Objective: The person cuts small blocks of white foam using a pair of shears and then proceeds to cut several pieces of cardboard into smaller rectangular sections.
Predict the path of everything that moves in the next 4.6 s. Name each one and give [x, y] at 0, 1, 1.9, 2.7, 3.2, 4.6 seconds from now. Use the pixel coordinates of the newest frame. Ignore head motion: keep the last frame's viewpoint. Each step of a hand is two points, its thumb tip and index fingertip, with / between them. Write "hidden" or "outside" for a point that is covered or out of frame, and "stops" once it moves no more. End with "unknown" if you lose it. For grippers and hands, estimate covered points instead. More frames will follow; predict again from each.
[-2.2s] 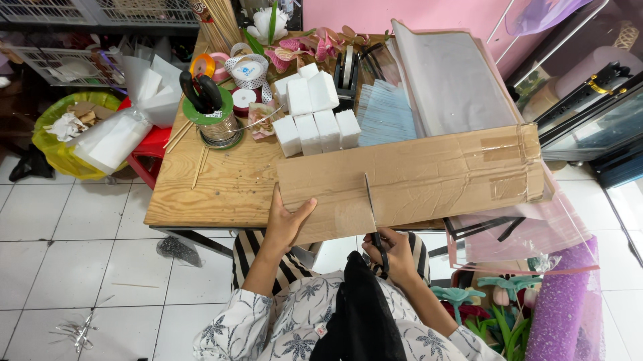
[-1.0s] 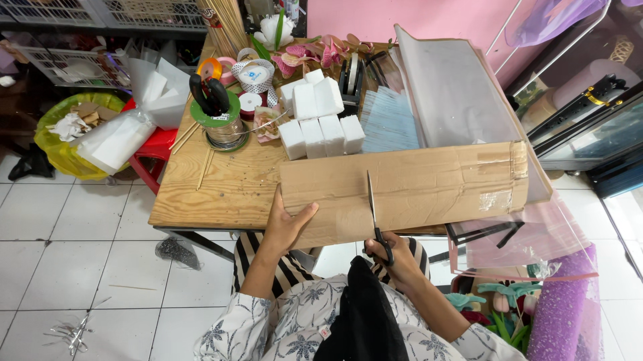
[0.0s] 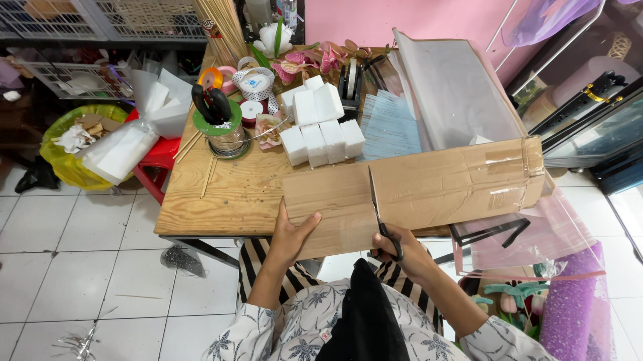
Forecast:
black-handled scissors: [380, 221] [371, 208] [356, 182] [459, 213] [432, 216] [382, 232]
taped brown cardboard sheet: [414, 195] [407, 197] [392, 179] [426, 179] [432, 179] [388, 160]
left hand: [325, 215]/[305, 190] [309, 216]/[289, 189] [307, 203]/[284, 183] [290, 129]/[248, 104] [367, 206]/[348, 194] [289, 187]/[279, 169]
right hand: [371, 234]/[376, 246] [356, 223]/[367, 231] [344, 199]/[355, 205] [444, 224]/[436, 227] [413, 225]/[416, 233] [369, 259]/[369, 242]

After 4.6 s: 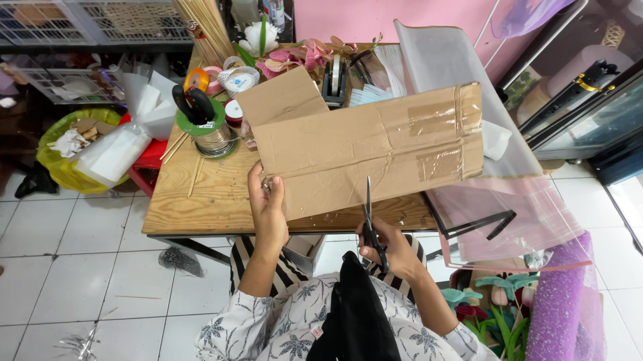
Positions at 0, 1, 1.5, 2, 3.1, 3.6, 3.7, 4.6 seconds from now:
black-handled scissors: [369, 223] [362, 220] [359, 214] [362, 213] [369, 218] [375, 214] [373, 211] [351, 178]
taped brown cardboard sheet: [370, 150] [367, 153] [370, 168] [370, 166] [365, 179] [391, 186] [390, 185] [367, 180]
left hand: [274, 180]/[264, 162] [270, 185]/[261, 162] [331, 201]/[320, 193] [333, 200]/[324, 192] [334, 205]/[326, 205] [343, 216]/[340, 208] [338, 217]/[337, 208] [331, 212]/[322, 201]
right hand: [355, 250]/[356, 233] [344, 243]/[351, 240] [344, 232]/[344, 227] [344, 231]/[349, 230] [368, 228]/[356, 227] [353, 225]/[360, 234] [351, 223]/[360, 232] [327, 183]/[336, 196]

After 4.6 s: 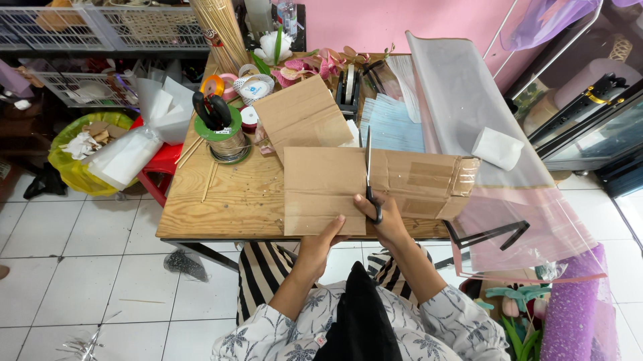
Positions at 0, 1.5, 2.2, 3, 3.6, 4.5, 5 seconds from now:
black-handled scissors: [368, 186] [428, 223] [416, 226] [382, 232] [373, 227] [386, 213] [386, 211]
taped brown cardboard sheet: [380, 188] [425, 193] [417, 187] [332, 176] [326, 170] [343, 184] [343, 187]
square cardboard piece: [325, 191] [302, 99] stops
left hand: [344, 219]/[334, 208] [386, 203]/[365, 170] [391, 182]/[378, 171] [282, 174]/[281, 162] [328, 228]/[321, 204] [350, 211]/[342, 201] [350, 211]/[343, 202]
right hand: [343, 190]/[352, 203] [420, 226]/[411, 235] [402, 235]/[404, 245] [366, 260]/[373, 243] [355, 246]/[360, 246] [376, 224]/[370, 233] [372, 219]/[370, 228]

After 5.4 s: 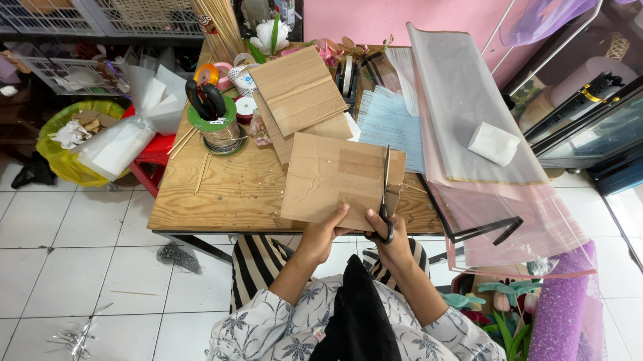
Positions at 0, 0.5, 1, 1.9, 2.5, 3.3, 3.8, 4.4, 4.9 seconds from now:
black-handled scissors: [384, 202] [391, 192] [387, 195] [429, 174] [384, 156] [452, 205] [441, 220] [440, 219] [360, 255]
taped brown cardboard sheet: [342, 182] [340, 186] [337, 188] [301, 182] [250, 202] [263, 204] [264, 201] [290, 187] [278, 161]
small folded cardboard scrap: hidden [444, 205] [444, 205] [444, 205] [444, 205] [451, 223] [430, 230] [336, 264] [336, 264]
small cardboard scrap: hidden hidden [401, 204] [401, 204] [401, 204] [440, 213] [423, 222] [330, 256] [330, 256]
left hand: [347, 207]/[339, 197] [354, 211]/[346, 202] [349, 209]/[342, 202] [316, 215]/[309, 208] [269, 223]/[260, 214] [281, 227]/[272, 223] [281, 232]/[271, 225] [295, 220]/[266, 193] [230, 153]/[218, 139]
right hand: [363, 205]/[365, 220] [371, 186]/[375, 208] [369, 199]/[374, 214] [397, 185]/[409, 176] [378, 181]/[389, 153] [462, 229]/[459, 203] [434, 248]/[441, 217] [410, 250]/[419, 219] [359, 295]/[359, 276]

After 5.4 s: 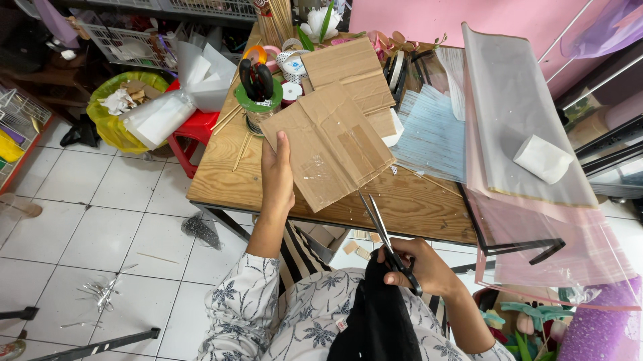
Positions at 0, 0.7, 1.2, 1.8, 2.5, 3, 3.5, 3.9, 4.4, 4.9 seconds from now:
black-handled scissors: [386, 243] [380, 227] [382, 228] [388, 224] [391, 218] [399, 207] [385, 207] [387, 205] [391, 200] [407, 192]
taped brown cardboard sheet: [328, 146] [352, 160] [358, 155] [380, 148] [384, 158] [396, 164] [378, 166] [369, 165] [376, 169] [393, 174]
left hand: [278, 129]/[275, 118] [308, 138]/[302, 127] [325, 143]/[300, 118] [360, 196]/[376, 175] [365, 202]/[377, 185] [375, 214]/[367, 184] [362, 194]/[360, 206] [360, 193]/[355, 195] [362, 201]/[358, 210] [375, 202]/[374, 208]
right hand: [382, 282]/[382, 265] [369, 255]/[368, 246] [366, 249]/[373, 245] [370, 245]/[377, 242] [372, 233]/[378, 233] [376, 212]/[381, 223] [368, 219]/[372, 229] [376, 216]/[375, 214] [377, 212]/[400, 216] [390, 197]/[411, 209]

